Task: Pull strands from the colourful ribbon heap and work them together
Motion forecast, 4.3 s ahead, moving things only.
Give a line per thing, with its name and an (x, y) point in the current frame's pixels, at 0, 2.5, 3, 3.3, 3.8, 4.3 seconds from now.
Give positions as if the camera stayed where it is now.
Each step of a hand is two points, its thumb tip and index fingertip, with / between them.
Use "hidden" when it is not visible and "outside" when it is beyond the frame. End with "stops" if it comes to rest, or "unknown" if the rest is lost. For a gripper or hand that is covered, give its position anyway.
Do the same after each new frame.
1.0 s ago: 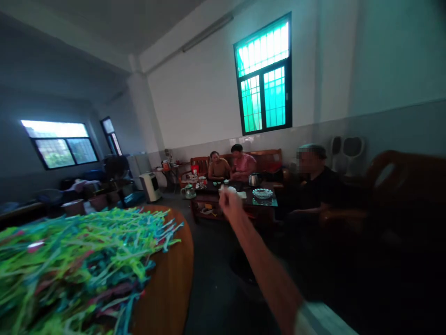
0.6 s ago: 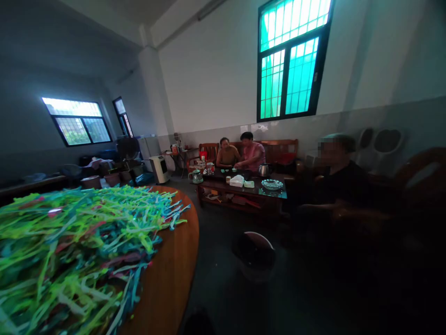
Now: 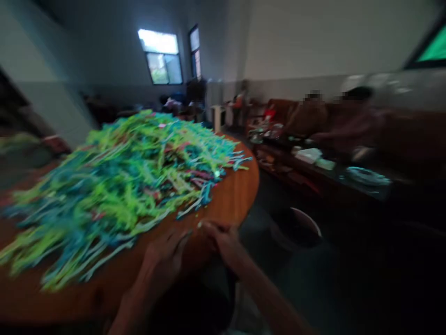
white and blue ribbon strand: hidden (193, 212) (175, 242) (182, 248) (189, 240) (192, 237)
left hand: (193, 235)/(194, 228) (174, 232)/(181, 225) (154, 261)/(173, 241) (176, 256)/(184, 249) (184, 249)/(188, 243) (188, 245)/(192, 247)
right hand: (202, 226)/(199, 236) (202, 210)/(196, 206) (215, 235)/(208, 234) (210, 233)/(205, 233) (210, 238)/(200, 236) (207, 236)/(197, 232)

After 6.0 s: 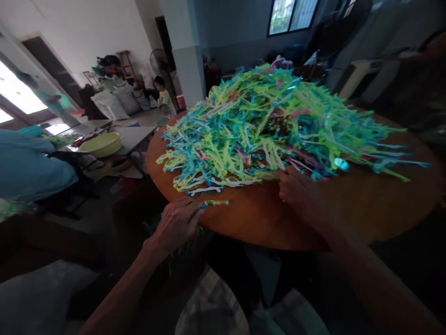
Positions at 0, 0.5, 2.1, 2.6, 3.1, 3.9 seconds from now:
yellow-green ribbon strand: hidden (268, 185) (263, 189) (240, 187) (254, 203) (268, 206)
left hand: (202, 209)/(206, 208) (208, 209)/(211, 208) (206, 216)/(208, 204) (239, 189)/(241, 192) (247, 204)/(249, 209) (261, 207)/(260, 213)
right hand: (286, 186)/(279, 180) (283, 194)/(274, 181) (282, 203)/(272, 192) (273, 181)/(264, 173) (284, 183)/(283, 185) (282, 210)/(276, 205)

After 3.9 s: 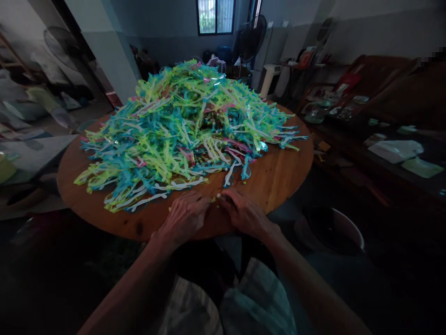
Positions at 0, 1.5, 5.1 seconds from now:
left hand: (205, 203)/(207, 209) (209, 204)/(210, 209) (196, 168)/(199, 167)
right hand: (223, 200)/(219, 197) (222, 205)/(217, 206) (210, 157)/(208, 153)

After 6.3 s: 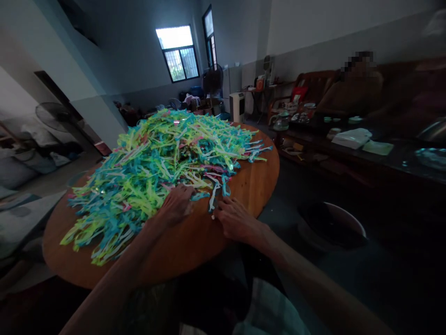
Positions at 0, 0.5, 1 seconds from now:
turquoise ribbon strand: (199, 196) (194, 223) (201, 233)
left hand: (190, 202)/(194, 198) (191, 221)/(188, 224) (200, 233)/(196, 236)
right hand: (224, 223)/(216, 217) (217, 220)/(214, 219) (214, 222)/(209, 219)

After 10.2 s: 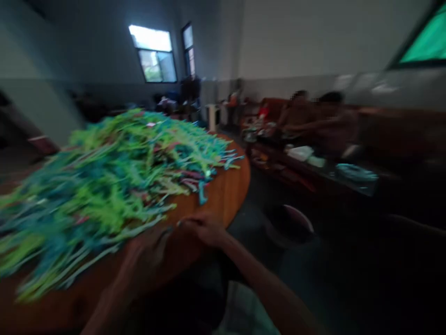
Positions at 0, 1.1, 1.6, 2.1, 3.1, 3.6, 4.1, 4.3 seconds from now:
blue ribbon strand: (202, 192) (202, 192) (202, 192) (201, 193) (163, 246) (172, 239) (171, 236) (171, 236)
left hand: (176, 229)/(177, 227) (167, 240)/(168, 250) unknown
right hand: (179, 230)/(172, 231) (182, 234)/(173, 235) (176, 227)/(177, 228) (204, 210)/(203, 206) (158, 209)/(155, 209) (189, 224)/(188, 224) (182, 234)/(175, 233) (180, 234)/(173, 234)

